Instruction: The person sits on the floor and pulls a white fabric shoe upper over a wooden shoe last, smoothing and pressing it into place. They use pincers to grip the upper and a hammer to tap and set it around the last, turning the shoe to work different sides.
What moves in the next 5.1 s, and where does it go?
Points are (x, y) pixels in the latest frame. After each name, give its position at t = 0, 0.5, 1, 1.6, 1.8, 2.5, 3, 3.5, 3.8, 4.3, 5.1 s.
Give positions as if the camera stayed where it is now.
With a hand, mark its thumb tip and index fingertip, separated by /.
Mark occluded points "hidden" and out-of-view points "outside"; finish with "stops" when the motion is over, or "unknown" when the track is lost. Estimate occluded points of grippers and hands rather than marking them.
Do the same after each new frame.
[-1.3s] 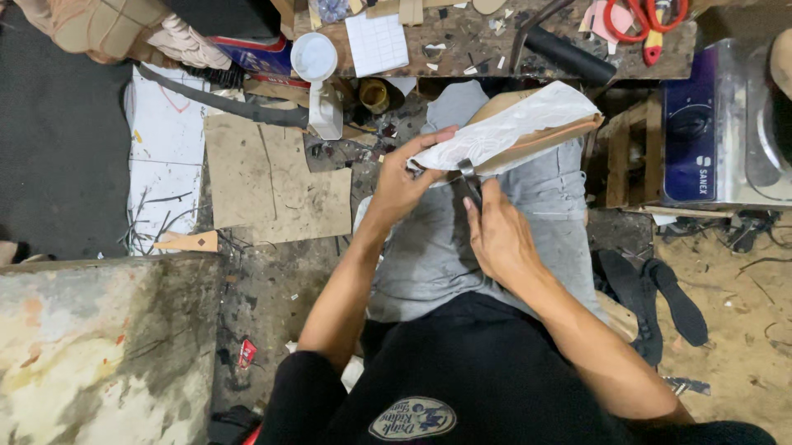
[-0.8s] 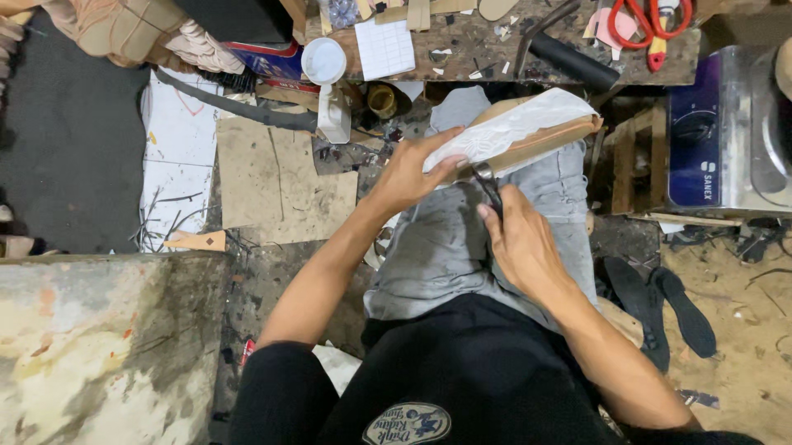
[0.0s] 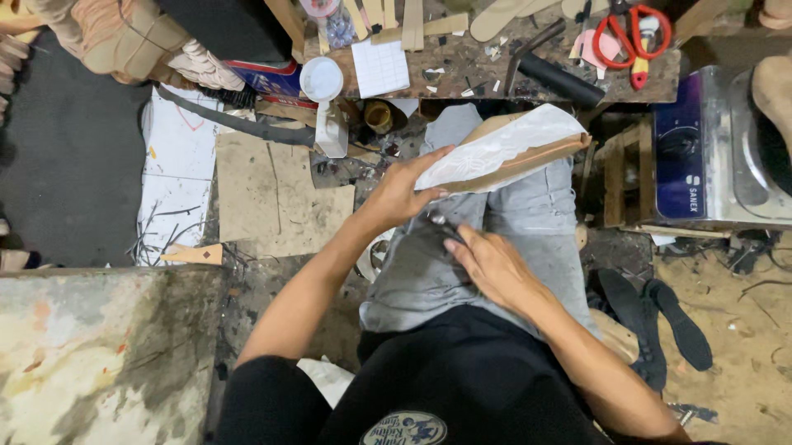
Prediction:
wooden shoe last with white fabric upper: (505, 151) (504, 194) (492, 143) (495, 152) (483, 147) (466, 131) (516, 151) (478, 167) (463, 137) (567, 136) (564, 141)
black metal pincers: (455, 235) (461, 287) (461, 287) (461, 287) (461, 287) (461, 287) (461, 287) (461, 287) (450, 285) (572, 220) (649, 125)
left hand: (442, 194)/(450, 143) (426, 194)/(422, 153) (484, 169)/(481, 132) (481, 161)/(476, 125) (462, 138)/(466, 121) (449, 133)/(444, 105) (472, 160)/(460, 125) (472, 128)/(465, 102) (467, 126)/(449, 86) (590, 139)/(591, 95) (607, 133)/(616, 99)
right hand: (453, 239)/(460, 237) (560, 185)/(556, 170) (529, 218)/(544, 186) (557, 192)/(554, 185) (556, 195)/(551, 190) (553, 200)/(547, 193) (555, 206)/(543, 181) (505, 232)/(483, 232) (454, 289)/(462, 266) (591, 233)/(584, 226) (622, 124)/(646, 116)

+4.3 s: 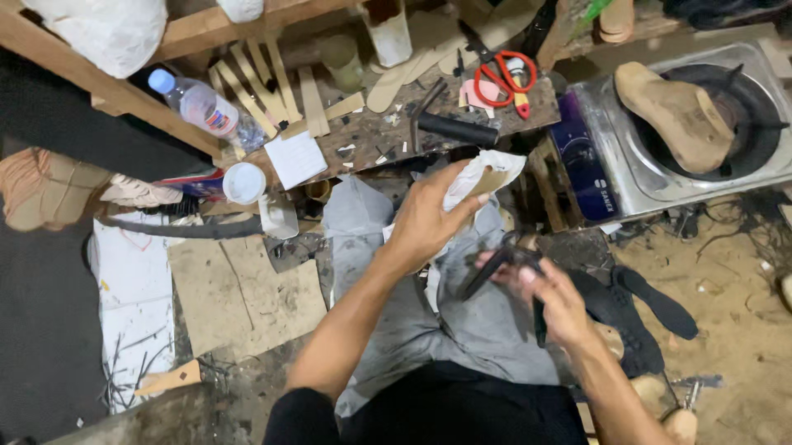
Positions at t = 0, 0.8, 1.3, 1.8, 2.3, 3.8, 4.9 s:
wooden shoe last with white fabric upper: (460, 198) (461, 200) (464, 209) (457, 215) (453, 212) (458, 222) (453, 227)
black metal pincers: (497, 263) (531, 164) (536, 199) (501, 214) (498, 205) (503, 212) (492, 239)
left hand: (479, 197)/(467, 158) (496, 183)/(492, 154) (482, 207)/(484, 157) (470, 212)/(477, 163) (464, 199)/(468, 164) (481, 180)/(487, 164) (471, 179)/(480, 158)
right hand: (514, 276)/(508, 268) (507, 171)/(523, 160) (540, 219)/(538, 206) (515, 231)/(520, 214) (518, 228)/(522, 209) (501, 224)/(520, 215) (483, 267)/(499, 261)

